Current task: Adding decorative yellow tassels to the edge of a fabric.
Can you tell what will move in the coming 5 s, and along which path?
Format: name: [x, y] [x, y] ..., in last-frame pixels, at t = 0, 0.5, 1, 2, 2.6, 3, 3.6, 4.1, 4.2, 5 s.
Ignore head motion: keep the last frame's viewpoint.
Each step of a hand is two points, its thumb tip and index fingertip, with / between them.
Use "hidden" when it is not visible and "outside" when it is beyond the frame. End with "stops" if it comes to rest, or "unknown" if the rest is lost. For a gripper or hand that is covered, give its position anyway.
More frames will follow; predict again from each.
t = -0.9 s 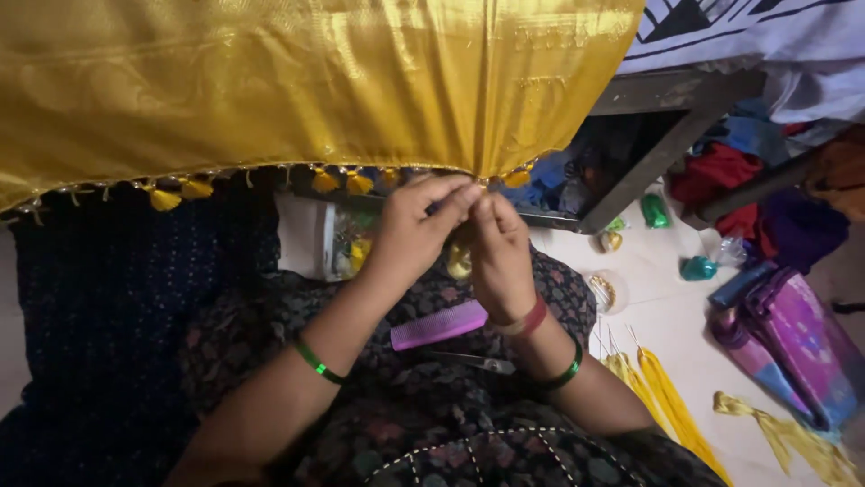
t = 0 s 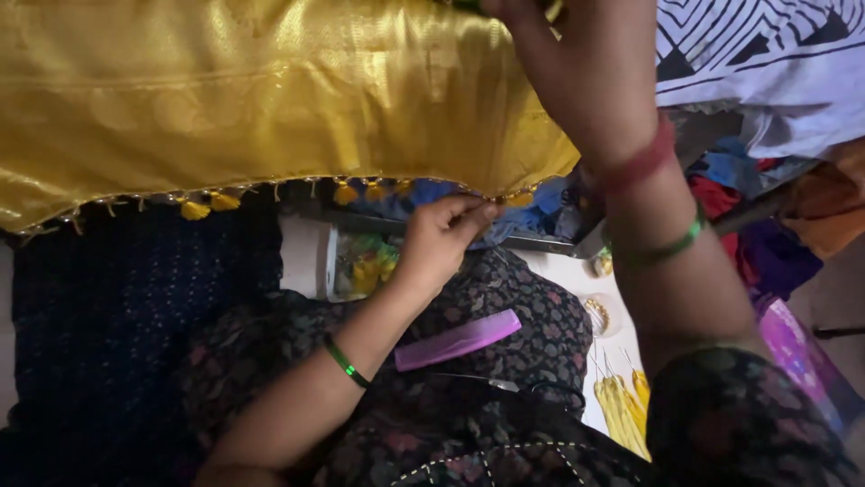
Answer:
golden silk thread tassel: [474, 258] [477, 253] [492, 234] [465, 257] [455, 270] [445, 265] [449, 254] hidden hidden hidden
thin gold tying thread: hidden [507, 268] [532, 258] [460, 286] [467, 270] [477, 252] [453, 196] [403, 201] [403, 202] [465, 200]
left hand: [492, 208]/[495, 207] [484, 205]/[499, 213] [480, 206]/[497, 214] [478, 209]/[494, 218] [467, 207]/[483, 214] [470, 207]/[480, 209] [461, 210]/[470, 212] [436, 209]/[442, 196] [445, 208]/[445, 201] [458, 212]/[452, 202]
right hand: [505, 21]/[516, 17] [514, 278]/[520, 271] [563, 284]/[560, 287] [484, 281]/[479, 232] [472, 290]/[494, 241] [490, 274]/[483, 256] [466, 202]/[453, 185] [447, 183]/[437, 152] [444, 181]/[432, 159] [489, 224]/[467, 211]

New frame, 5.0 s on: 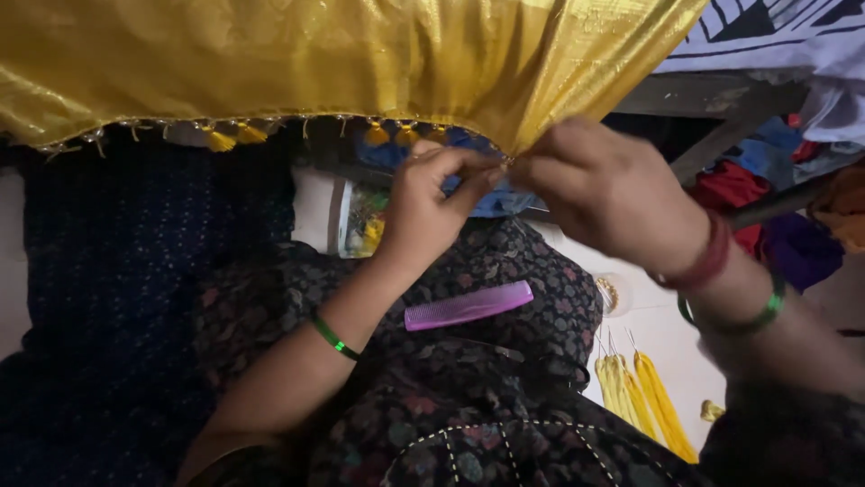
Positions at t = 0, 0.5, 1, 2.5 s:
thin gold tying thread: [506, 164] [488, 155] [506, 162] [508, 161]
right hand: [531, 193]/[510, 176] [496, 138]/[494, 124] [532, 191]/[507, 174] [526, 166]/[525, 164]

